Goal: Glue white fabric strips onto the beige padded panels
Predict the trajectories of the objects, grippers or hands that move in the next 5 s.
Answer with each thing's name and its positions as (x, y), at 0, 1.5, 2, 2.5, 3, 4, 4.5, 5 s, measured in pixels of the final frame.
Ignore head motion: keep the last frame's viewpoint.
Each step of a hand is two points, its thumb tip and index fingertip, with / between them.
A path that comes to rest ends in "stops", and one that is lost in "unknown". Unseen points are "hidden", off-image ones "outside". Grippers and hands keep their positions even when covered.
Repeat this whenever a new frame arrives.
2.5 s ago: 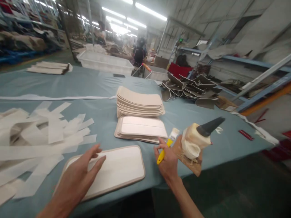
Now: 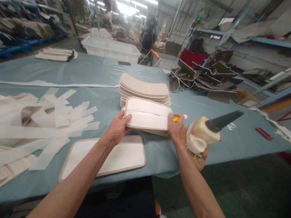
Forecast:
yellow-handled glue brush: (179, 119) (178, 158) (157, 142) (152, 143) (144, 143) (104, 156) (88, 156) hidden
beige padded panel with white face: (148, 114) (128, 167) (111, 157) (111, 156) (107, 156) (101, 158) stops
left hand: (135, 115)/(134, 112) (84, 176)/(75, 198) (73, 158)/(68, 166) (74, 157)/(69, 164) (73, 156)/(69, 157) (98, 187)/(94, 173) (98, 187)/(94, 173) (97, 181)/(94, 171)
right hand: (172, 114)/(174, 116) (158, 154)/(168, 157) (141, 144)/(149, 143) (140, 146)/(145, 145) (131, 149)/(132, 148) (106, 149)/(100, 156) (87, 150)/(87, 157) unknown

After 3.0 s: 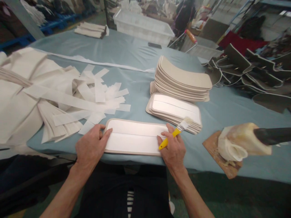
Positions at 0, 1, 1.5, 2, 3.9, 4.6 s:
yellow-handled glue brush: (175, 134) (143, 137) (124, 133) hidden (163, 134) (133, 134)
left hand: (108, 129)/(104, 129) (128, 160)/(126, 148) (128, 161)/(125, 149) (126, 156)/(126, 147) (127, 158)/(125, 149) (127, 160)/(125, 149)
right hand: (159, 136)/(161, 135) (147, 131)/(138, 136) (124, 127)/(121, 133) unknown

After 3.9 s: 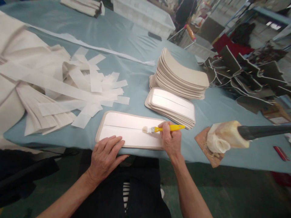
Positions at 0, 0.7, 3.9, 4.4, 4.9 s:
yellow-handled glue brush: (162, 128) (135, 128) (134, 119) (128, 118) (130, 116)
white fabric strip: (50, 81) (50, 81) (118, 140) (117, 138) (116, 137)
left hand: (126, 152)/(124, 143) (126, 154)/(124, 143) (139, 139)/(139, 143) (145, 143)/(151, 146) (120, 149)/(124, 145)
right hand: (163, 123)/(157, 129) (131, 122)/(126, 128) (122, 128)/(127, 129) (119, 128)/(124, 126) (123, 127)/(125, 125)

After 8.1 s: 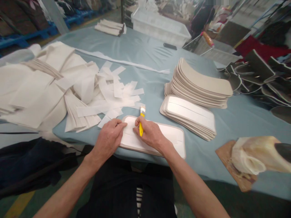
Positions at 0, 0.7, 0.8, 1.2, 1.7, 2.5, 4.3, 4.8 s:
yellow-handled glue brush: (142, 120) (142, 119) (142, 119) (142, 119) (143, 122) (164, 125) (202, 134) (195, 135)
white fabric strip: (148, 139) (148, 138) (147, 138) (148, 137) (148, 137) (148, 134) (155, 132) (150, 133)
left hand: (122, 129)/(127, 125) (117, 128)/(121, 123) (120, 128)/(122, 123) (126, 126)/(129, 126) (124, 130)/(129, 125) (124, 131)/(128, 128) unknown
right hand: (136, 128)/(135, 125) (136, 128)/(136, 125) (136, 129)/(136, 125) (136, 128)/(136, 125) (137, 130)/(136, 126) (156, 132)/(157, 130) (192, 137)/(191, 137) (186, 138)/(184, 137)

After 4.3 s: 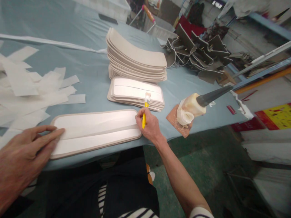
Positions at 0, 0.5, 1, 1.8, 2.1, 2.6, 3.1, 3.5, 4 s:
yellow-handled glue brush: (146, 110) (144, 114) (145, 114) (148, 112) (133, 117) (130, 115) (117, 130) (124, 129) (135, 127)
right hand: (139, 116)/(139, 117) (137, 120)/(136, 119) (138, 120)/(137, 118) (138, 118)/(138, 118) (119, 128)/(123, 124) (110, 126)/(118, 120) (105, 145)/(107, 140) (106, 150)/(114, 134) (116, 144)/(126, 130)

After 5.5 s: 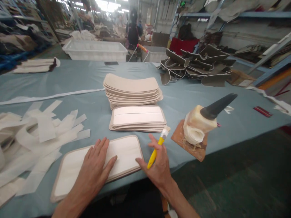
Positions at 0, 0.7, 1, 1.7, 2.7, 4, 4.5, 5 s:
yellow-handled glue brush: (159, 146) (166, 115) (167, 116) (170, 119) (179, 132) (176, 161) (152, 142) (147, 143)
beige padded panel with white face: (138, 115) (136, 115) (137, 116) (138, 123) (132, 151) (124, 173) (110, 163) (107, 164)
left hand: (113, 159)/(110, 141) (115, 122)/(111, 119) (113, 121)/(113, 121) (123, 134)/(123, 132) (102, 181)/(106, 167) (71, 186)/(72, 179) (65, 171)/(64, 172) (67, 170)/(63, 173)
right hand: (138, 158)/(148, 148) (157, 117)/(162, 114) (157, 117)/(161, 114) (162, 115)/(164, 117) (167, 128)/(171, 128) (153, 157)/(168, 152) (135, 146)/(144, 140) (133, 147)/(140, 142)

